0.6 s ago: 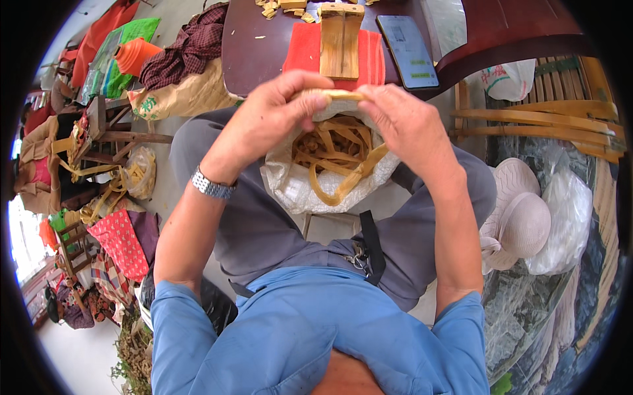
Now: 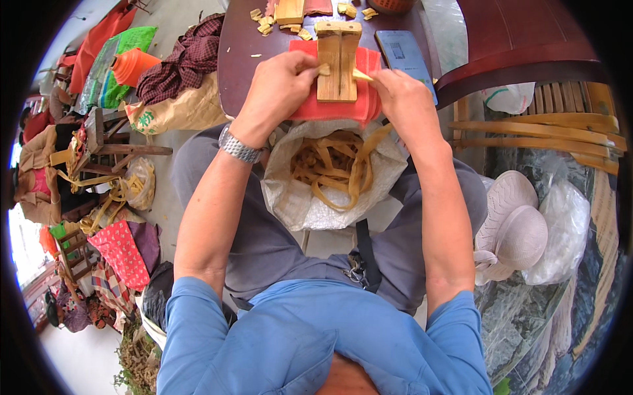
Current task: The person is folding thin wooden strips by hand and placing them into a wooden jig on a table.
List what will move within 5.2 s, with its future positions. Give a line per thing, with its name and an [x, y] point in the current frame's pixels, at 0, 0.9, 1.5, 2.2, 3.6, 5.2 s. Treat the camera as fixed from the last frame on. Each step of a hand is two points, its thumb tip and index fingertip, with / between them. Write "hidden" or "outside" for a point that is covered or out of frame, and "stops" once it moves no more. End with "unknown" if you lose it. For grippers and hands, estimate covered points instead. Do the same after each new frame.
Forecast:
long thin yellowish wooden strip: [361, 75] [338, 248] [306, 270] [334, 253] [311, 237] [313, 281]
left hand: [317, 71]/[314, 59] [336, 251]/[348, 260] [303, 232]/[326, 222] [318, 275]/[324, 271] [310, 249]/[311, 216] [298, 278]/[292, 274]
right hand: [378, 83]/[374, 78] [311, 306]/[300, 305] [318, 284]/[307, 284] [340, 241]/[338, 248] [321, 243]/[316, 245] [330, 297]/[344, 287]

